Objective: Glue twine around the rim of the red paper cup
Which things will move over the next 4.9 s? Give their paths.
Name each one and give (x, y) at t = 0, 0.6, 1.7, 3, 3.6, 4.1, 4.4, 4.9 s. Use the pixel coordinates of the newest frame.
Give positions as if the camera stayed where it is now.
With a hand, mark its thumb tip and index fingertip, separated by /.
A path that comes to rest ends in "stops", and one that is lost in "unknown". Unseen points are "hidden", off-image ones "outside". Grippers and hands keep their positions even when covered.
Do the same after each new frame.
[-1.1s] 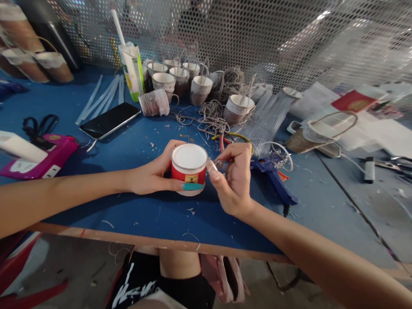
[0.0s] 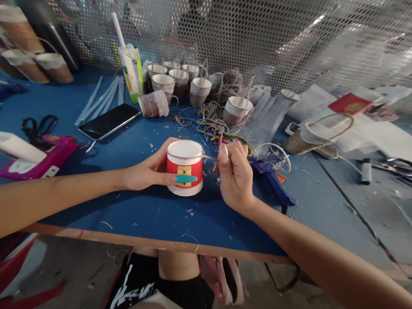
red paper cup: (185, 167) (183, 162) (177, 141) stops
strand of twine: (210, 157) (208, 158) (201, 162) (201, 162) (203, 162) (201, 163) stops
blue hot glue gun: (273, 179) (273, 179) (317, 145) (296, 84) (249, 145) (246, 142) (243, 143) (246, 151)
left hand: (183, 179)/(193, 147) (184, 174)/(184, 142) (181, 158)/(173, 133) (181, 157)/(168, 129) (182, 159)/(174, 133) (182, 159)/(175, 133) (182, 158)/(175, 131) (185, 159)/(180, 132)
right hand: (222, 152)/(222, 169) (221, 148)/(222, 163) (292, 156)/(300, 162) (245, 93)/(266, 100) (234, 135)/(234, 147) (235, 135)/(236, 143) (218, 147)/(223, 154) (210, 156)/(219, 164)

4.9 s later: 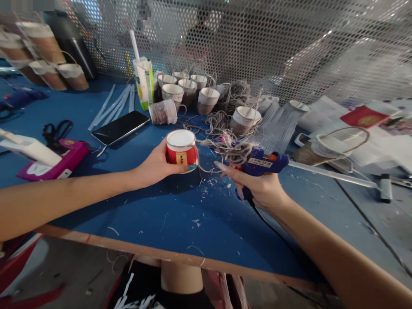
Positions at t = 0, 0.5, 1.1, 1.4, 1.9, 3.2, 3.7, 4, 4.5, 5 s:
blue hot glue gun: (256, 164) (256, 168) (255, 168) (255, 168) (256, 167) (255, 169) (256, 169) (258, 170) (302, 178) (283, 190)
right hand: (218, 167)/(226, 175) (216, 170)/(227, 181) (216, 171)/(227, 182) (216, 171)/(228, 183) (216, 170)/(228, 180) (219, 173)/(230, 183) (222, 172)/(230, 180) (219, 171)/(230, 183) (277, 175)/(313, 187) (194, 173)/(210, 154)

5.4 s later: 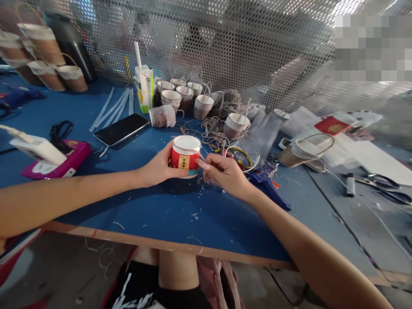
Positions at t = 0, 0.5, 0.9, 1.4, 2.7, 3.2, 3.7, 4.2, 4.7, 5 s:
red paper cup: (186, 155) (189, 159) (191, 162) (191, 164) (181, 150) (182, 152) (183, 153) (183, 153) (187, 158) (187, 158)
strand of twine: (202, 159) (209, 155) (211, 156) (211, 159) (204, 165) (204, 162) (205, 163) (203, 162) stops
blue hot glue gun: (266, 186) (266, 186) (266, 186) (266, 186) (266, 186) (285, 177) (271, 169) (252, 159) (245, 166) (246, 166)
left hand: (194, 173)/(189, 145) (191, 179)/(192, 148) (190, 182)/(195, 153) (188, 184)/(196, 155) (192, 169)/(187, 143) (190, 167)/(184, 141) (190, 168)/(186, 143) (192, 167)/(184, 144) (194, 175)/(190, 148) (194, 175)/(190, 149)
right hand: (197, 162)/(210, 175) (220, 145)/(217, 166) (221, 143)/(217, 165) (218, 143)/(216, 166) (258, 193)/(278, 187) (274, 182)/(295, 180) unknown

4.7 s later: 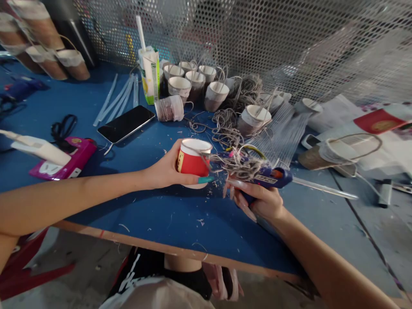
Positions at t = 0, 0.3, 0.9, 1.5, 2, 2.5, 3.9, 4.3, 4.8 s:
blue hot glue gun: (263, 177) (263, 176) (264, 179) (264, 179) (265, 180) (275, 182) (266, 185) stops
right hand: (232, 178)/(230, 192) (232, 179)/(235, 197) (230, 180)/(242, 202) (228, 180)/(241, 205) (229, 180)/(242, 204) (241, 184)/(237, 190) (227, 186)/(226, 190) (230, 187)/(229, 194) (230, 186)/(229, 195)

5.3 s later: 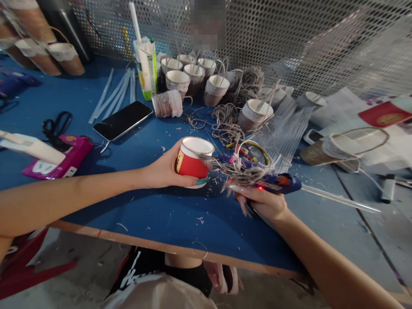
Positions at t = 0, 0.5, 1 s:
right hand: (229, 182)/(229, 191) (230, 182)/(227, 189) (228, 183)/(237, 198)

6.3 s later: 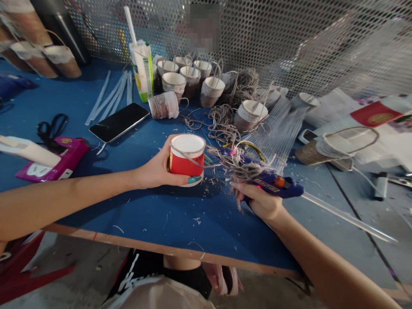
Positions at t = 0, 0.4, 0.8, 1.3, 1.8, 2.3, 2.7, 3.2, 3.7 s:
strand of twine: (205, 167) (206, 170) (209, 164) (214, 168) (208, 153) (215, 150) (216, 151) (214, 155) (214, 156)
blue hot glue gun: (269, 183) (268, 179) (282, 154) (283, 192) (309, 202) stops
left hand: (192, 183)/(192, 145) (192, 186)/(192, 142) (192, 176)/(185, 141) (195, 173)/(185, 140) (195, 165)/(182, 139) (195, 170)/(185, 142) (193, 176)/(193, 144) (189, 182)/(195, 155) (185, 180)/(194, 154)
right hand: (226, 180)/(241, 198) (228, 176)/(241, 197) (257, 154)/(263, 159) (273, 190)/(308, 182) (204, 162)/(205, 154) (233, 145)/(237, 172) (231, 142)/(232, 166) (226, 146)/(225, 172) (224, 150)/(224, 174)

